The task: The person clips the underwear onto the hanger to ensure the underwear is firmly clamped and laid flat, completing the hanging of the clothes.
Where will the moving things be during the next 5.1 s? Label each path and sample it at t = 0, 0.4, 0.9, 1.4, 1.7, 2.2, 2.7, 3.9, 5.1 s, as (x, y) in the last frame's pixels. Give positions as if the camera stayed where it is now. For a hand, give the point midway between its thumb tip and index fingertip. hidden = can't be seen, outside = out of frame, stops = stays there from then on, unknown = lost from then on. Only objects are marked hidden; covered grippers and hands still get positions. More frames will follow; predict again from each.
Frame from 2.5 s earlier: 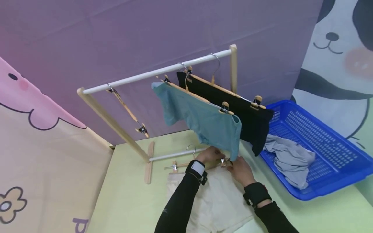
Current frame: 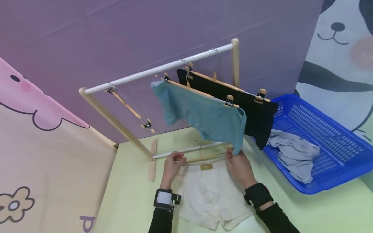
white boxer shorts: (211, 194) (208, 197) (224, 183) (206, 198) stops
wooden clip hanger: (203, 159) (204, 159) (205, 160) (205, 160) (205, 159) (206, 160) (208, 163) stops
left hand: (186, 157) (176, 168) (181, 169) (180, 169) (179, 171) (180, 169) (178, 168) (169, 169) (133, 132)
right hand: (226, 156) (193, 160) (181, 162) (178, 161) (178, 160) (177, 157) (181, 164) (227, 162) (228, 165)

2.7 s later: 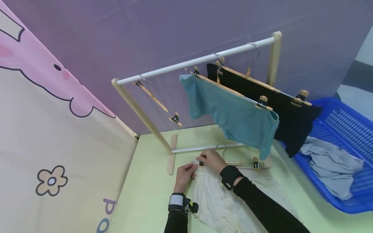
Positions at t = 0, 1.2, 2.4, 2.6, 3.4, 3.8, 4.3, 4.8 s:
white boxer shorts: (228, 202) (228, 199) (229, 199) (227, 199) (224, 130) (215, 120) (214, 123) (214, 116)
wooden clip hanger: (227, 163) (224, 165) (226, 165) (225, 163) (215, 105) (205, 89) (205, 95) (206, 92)
left hand: (197, 165) (188, 165) (156, 125) stops
right hand: (201, 161) (250, 165) (250, 168) (246, 165) (248, 126) (233, 104) (229, 112) (244, 145)

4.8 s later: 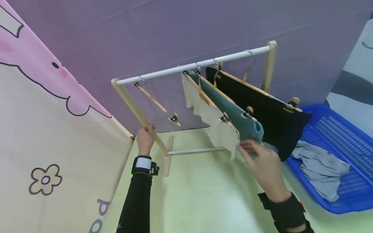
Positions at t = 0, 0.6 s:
left hand: (154, 126) (161, 148)
right hand: (240, 147) (273, 174)

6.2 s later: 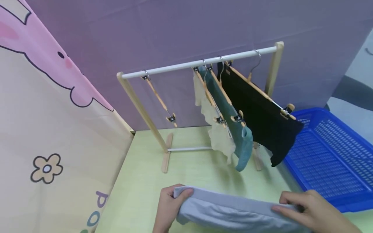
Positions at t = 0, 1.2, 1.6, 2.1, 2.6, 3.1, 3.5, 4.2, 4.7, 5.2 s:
grey boxer shorts: (236, 212) (219, 197) (215, 197) stops
wooden clip hanger: (158, 98) (158, 98) (158, 98) (158, 98) (158, 98) (158, 98) (158, 98) (160, 98) (179, 128) (192, 154)
left hand: (194, 187) (191, 177) (151, 132) (155, 125) stops
right hand: (276, 207) (236, 187) (236, 188) (236, 188) (219, 191) (186, 137) (170, 119) (176, 120) (198, 138) (212, 157)

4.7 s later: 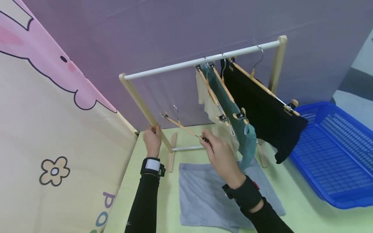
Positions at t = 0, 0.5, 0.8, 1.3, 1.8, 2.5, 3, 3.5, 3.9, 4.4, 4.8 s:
grey boxer shorts: (219, 195) (219, 195) (219, 195) (219, 195) (219, 195) (219, 195) (233, 192) stops
wooden clip hanger: (182, 127) (197, 153) (201, 158) (207, 158) stops
left hand: (160, 126) (160, 126) (160, 125) (164, 133) (194, 151) (245, 150) (244, 150) (243, 150) (241, 149) stops
right hand: (202, 137) (217, 155) (221, 158) (232, 156) (238, 158) (243, 153) (246, 158) (249, 160) (250, 162) (248, 158) (251, 159)

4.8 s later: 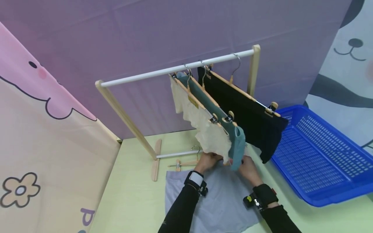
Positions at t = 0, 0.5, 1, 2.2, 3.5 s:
grey boxer shorts: (217, 199) (218, 200) (219, 201) (214, 201) (208, 198)
wooden clip hanger: (196, 164) (196, 164) (207, 163) stops
left hand: (223, 154) (221, 156) (211, 158) (180, 174) (178, 175)
right hand: (235, 162) (234, 160) (238, 157) (186, 167) (176, 162)

